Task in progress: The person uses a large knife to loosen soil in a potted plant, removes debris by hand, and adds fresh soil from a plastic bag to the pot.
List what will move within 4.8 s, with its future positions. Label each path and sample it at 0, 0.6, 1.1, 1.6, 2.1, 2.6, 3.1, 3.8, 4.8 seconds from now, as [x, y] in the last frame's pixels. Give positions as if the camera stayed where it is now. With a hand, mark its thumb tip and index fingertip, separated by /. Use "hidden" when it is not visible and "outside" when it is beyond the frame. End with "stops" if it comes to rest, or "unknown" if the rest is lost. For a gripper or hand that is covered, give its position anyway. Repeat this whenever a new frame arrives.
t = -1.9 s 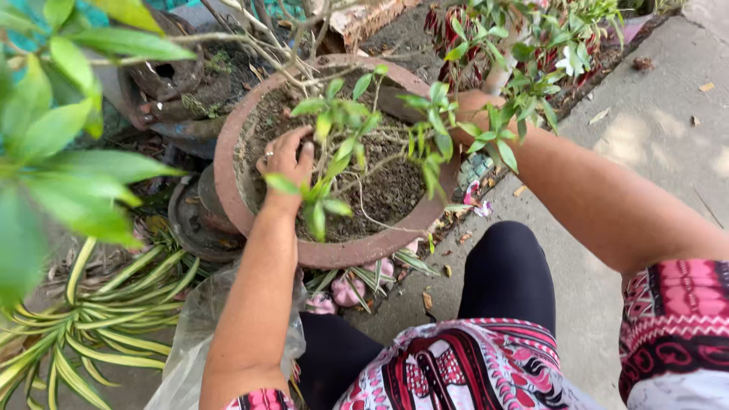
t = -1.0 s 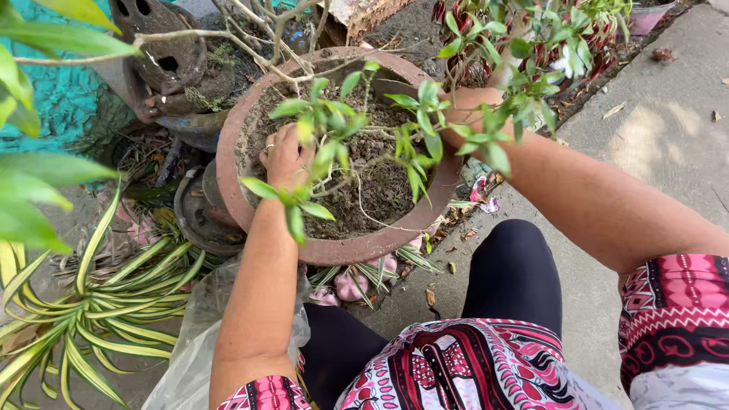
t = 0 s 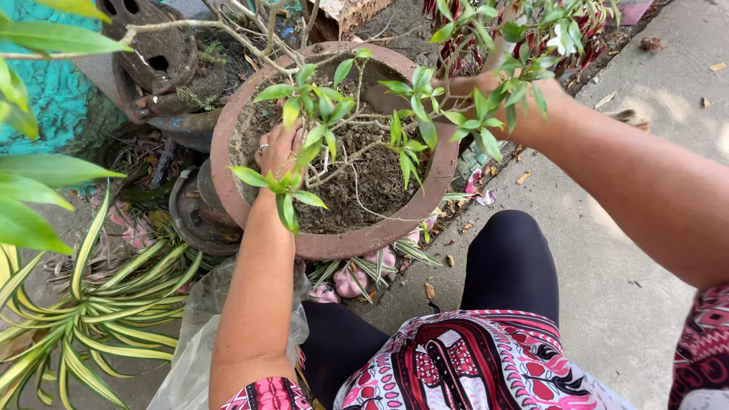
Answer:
large knife with dark handle: [518, 102] [487, 108] [555, 86] [554, 72] [549, 93] [533, 80] [510, 106] [508, 106] [543, 140]
left hand: [302, 133]/[301, 123] [305, 137]/[299, 124] [304, 136]/[295, 125] [296, 134]/[288, 113] [278, 133]/[277, 123] [284, 132]/[285, 123] [303, 134]/[304, 127] [302, 132]/[305, 125] [298, 134]/[298, 121]
right hand: [467, 113]/[450, 96] [468, 124]/[449, 107] [536, 100]/[511, 90] [537, 105]/[523, 102] [525, 117]/[516, 112] [497, 95]/[490, 86] [468, 123]/[461, 117] [472, 126]/[466, 120] [503, 152]/[496, 146]

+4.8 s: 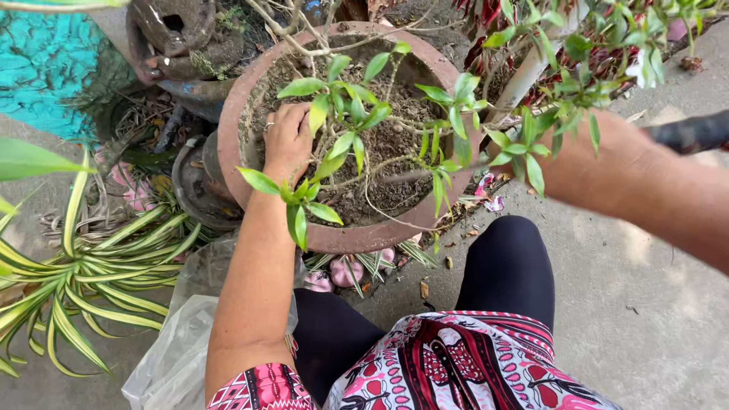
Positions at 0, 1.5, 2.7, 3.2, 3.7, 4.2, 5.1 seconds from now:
large knife with dark handle: [564, 153] [482, 95] [465, 72] [465, 77] [450, 60] [451, 61] [435, 66]
left hand: [307, 118]/[309, 105] [311, 72]/[298, 68] [270, 98]/[269, 83] [288, 78]/[281, 74] [274, 95]/[280, 84] [290, 94]/[286, 74] [290, 90]/[285, 76]
right hand: [519, 161]/[513, 154] [450, 91]/[449, 81] [432, 74]/[431, 69] [412, 81]/[410, 70] [402, 69]/[397, 59] [403, 71]/[409, 62] [387, 88]/[386, 70]

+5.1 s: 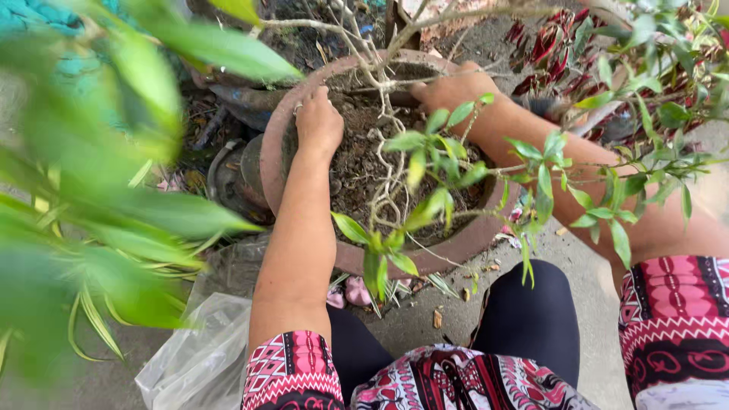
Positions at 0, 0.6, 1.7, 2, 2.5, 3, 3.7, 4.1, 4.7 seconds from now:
large knife with dark handle: [473, 100] [490, 101] [479, 95] [458, 76] [501, 76] [526, 115] [488, 124] [528, 113] [545, 124]
left hand: [327, 102]/[324, 88] [337, 107]/[326, 101] [309, 98]/[310, 89] [305, 90]/[307, 94] [322, 103]/[320, 107] [343, 106]/[333, 118] [333, 103]/[329, 110] [336, 109]/[330, 119] [338, 109]/[335, 106]
right hand: [424, 115]/[424, 97] [458, 97]/[463, 93] [420, 106]/[421, 95] [409, 91]/[411, 85] [454, 85]/[452, 83] [482, 126]/[482, 114] [451, 120]/[452, 115] [499, 113]/[505, 115] [497, 125]/[502, 118]

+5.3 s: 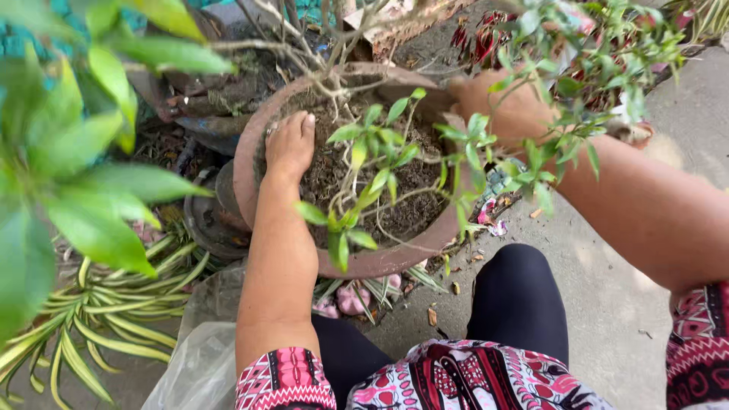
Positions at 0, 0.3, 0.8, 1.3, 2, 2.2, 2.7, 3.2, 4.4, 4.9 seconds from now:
large knife with dark handle: [513, 114] [445, 116] [448, 102] [498, 113] [557, 190] [539, 232] [510, 171] [456, 176] [485, 182] [486, 170]
left hand: [309, 115]/[304, 111] [311, 112]/[306, 117] [304, 105]/[301, 109] [316, 112]/[311, 113] [300, 93]/[306, 93] [297, 113]/[298, 113] [294, 121]/[292, 118] [292, 119]/[296, 118] [307, 134]/[304, 129] [303, 134]/[299, 131]
right hand: [460, 115]/[465, 99] [407, 119]/[411, 109] [419, 97]/[418, 91] [447, 117]/[454, 100] [516, 193]/[509, 184] [498, 236]/[479, 222] [458, 178]/[463, 174] [424, 186]/[410, 173] [436, 204]/[456, 175] [427, 195]/[428, 180]

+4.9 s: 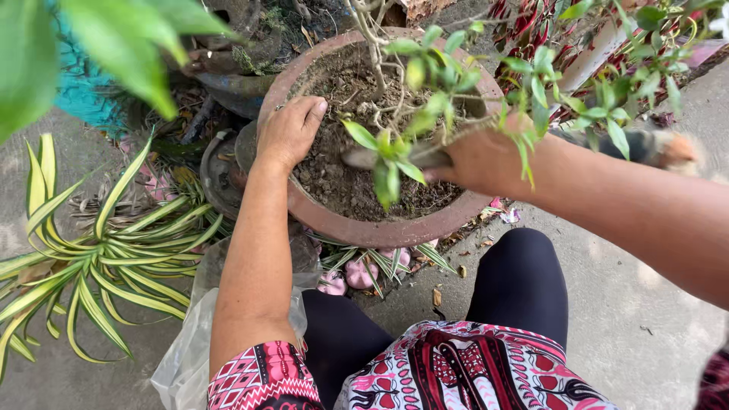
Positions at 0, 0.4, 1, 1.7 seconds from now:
large knife with dark handle: [513, 153] [552, 167] [564, 131] [503, 113]
right hand: [449, 175]/[450, 160] [470, 183]/[485, 177] [542, 99]/[530, 98] [475, 98]/[477, 93]

